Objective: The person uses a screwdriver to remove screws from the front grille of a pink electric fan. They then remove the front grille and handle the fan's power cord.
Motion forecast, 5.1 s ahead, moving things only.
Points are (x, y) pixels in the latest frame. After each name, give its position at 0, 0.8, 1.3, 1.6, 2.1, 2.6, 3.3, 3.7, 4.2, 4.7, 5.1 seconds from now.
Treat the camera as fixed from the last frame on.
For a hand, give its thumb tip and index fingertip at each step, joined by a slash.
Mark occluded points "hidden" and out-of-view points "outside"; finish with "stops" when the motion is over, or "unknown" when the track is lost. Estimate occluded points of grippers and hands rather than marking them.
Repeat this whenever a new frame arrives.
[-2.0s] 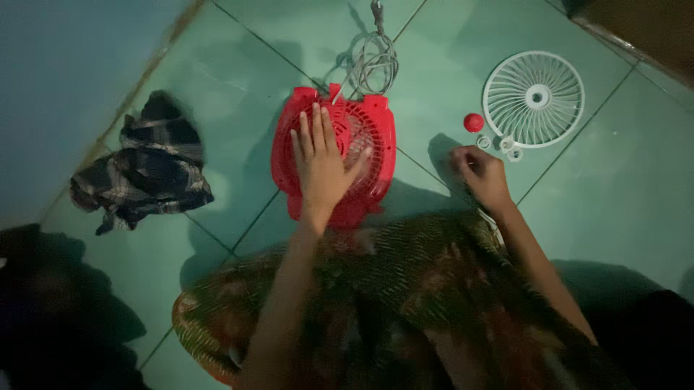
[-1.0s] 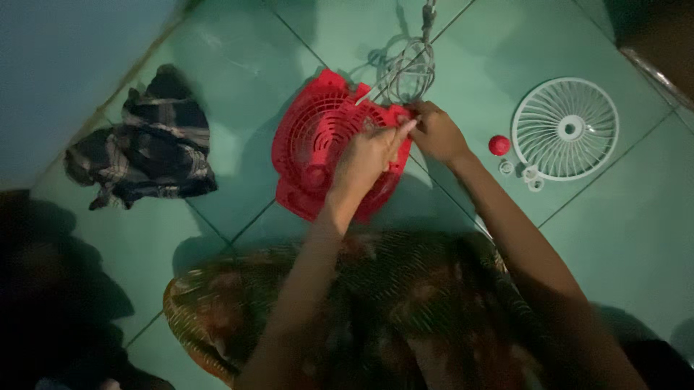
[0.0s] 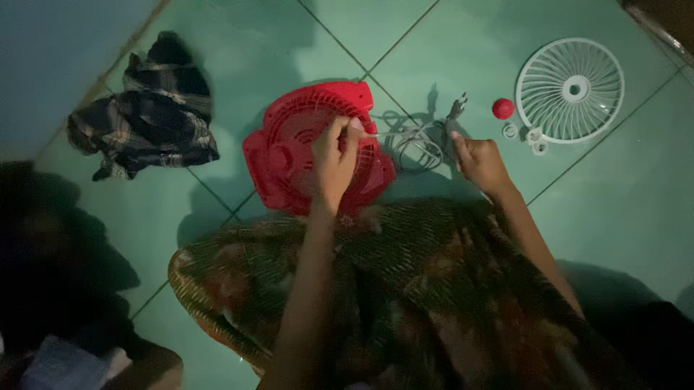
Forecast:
pink electric fan body: (317, 148) (313, 156) (320, 151) (305, 145) (299, 140) stops
grey power cord with plug: (418, 141) (416, 143) (443, 142) (444, 143) (435, 144) (423, 154) (410, 163) (417, 153) (421, 159) (418, 170) (422, 172)
left hand: (356, 124)/(358, 127) (361, 140)/(351, 164) (393, 182)/(399, 164) (369, 183)/(372, 167) (409, 171)/(404, 168) (389, 166)/(402, 163) (362, 148)/(372, 168) (364, 153)/(371, 160) (360, 159)/(367, 162) (362, 157)/(355, 172) (380, 171)/(378, 163)
right hand: (457, 137)/(464, 166) (429, 165)/(446, 149) (468, 138)/(464, 142) (470, 140)/(463, 140) (463, 147)/(456, 143) (450, 153)/(450, 156) (456, 146)/(451, 162) (459, 152)/(459, 157) (472, 143)/(473, 163) (476, 154)/(487, 171) (481, 152)/(489, 168)

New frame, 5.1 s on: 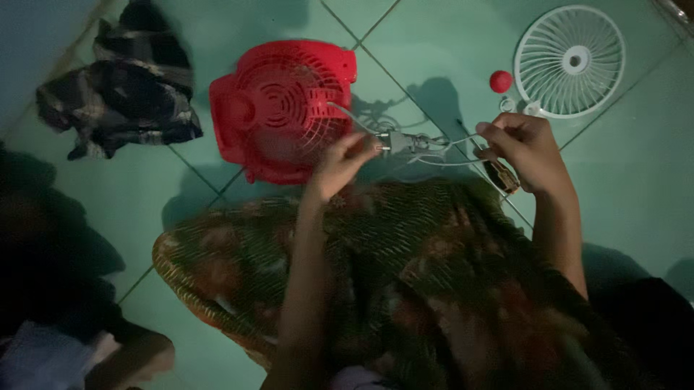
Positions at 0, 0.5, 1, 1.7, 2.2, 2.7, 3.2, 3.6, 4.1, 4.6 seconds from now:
grey power cord with plug: (421, 146) (422, 138) (401, 140) (408, 147) (405, 157) (404, 160) (406, 151) (412, 149) (409, 142) (402, 145)
left hand: (374, 146)/(372, 139) (406, 146)/(411, 136) (392, 144)/(397, 145) (385, 146)/(389, 141) (367, 146)/(378, 142) (365, 141)/(378, 144) (375, 141)/(378, 142) (380, 148)/(373, 161) (375, 146)/(375, 140) (350, 135)/(360, 140)
right hand: (481, 126)/(490, 142) (459, 127)/(472, 118) (405, 153)/(401, 137) (417, 151)/(421, 140) (428, 157)/(422, 145) (431, 177)/(414, 138) (438, 143)/(450, 129) (441, 133)/(458, 121) (429, 162)/(422, 144) (426, 150)/(443, 144)

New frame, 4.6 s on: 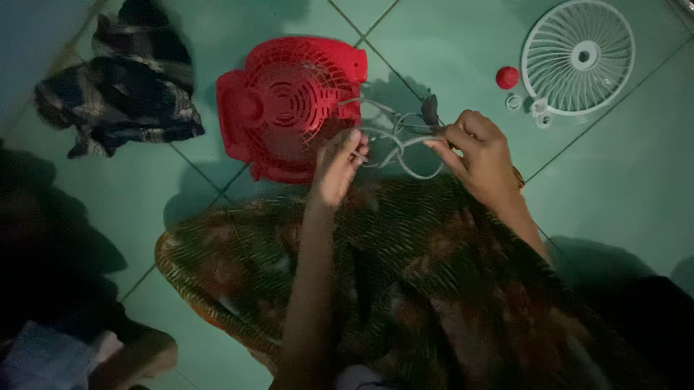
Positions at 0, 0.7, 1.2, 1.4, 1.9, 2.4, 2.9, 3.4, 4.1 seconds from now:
grey power cord with plug: (403, 143) (390, 163) (386, 176) (392, 168) (424, 138) (435, 122) (426, 130) (430, 143) (434, 139)
left hand: (351, 133)/(361, 138) (364, 149)/(378, 151) (360, 144)/(347, 166) (352, 143)/(335, 166) (374, 157)/(378, 138) (380, 121)/(386, 109) (383, 113)/(400, 112) (374, 112)/(390, 114) (376, 112)/(388, 108)
right hand: (429, 148)/(445, 142) (413, 165)/(412, 152) (408, 193)/(396, 180) (409, 163)/(411, 169) (441, 181)/(449, 158) (481, 163)/(473, 161) (476, 136)/(460, 133) (469, 112)/(462, 108) (474, 129)/(465, 120)

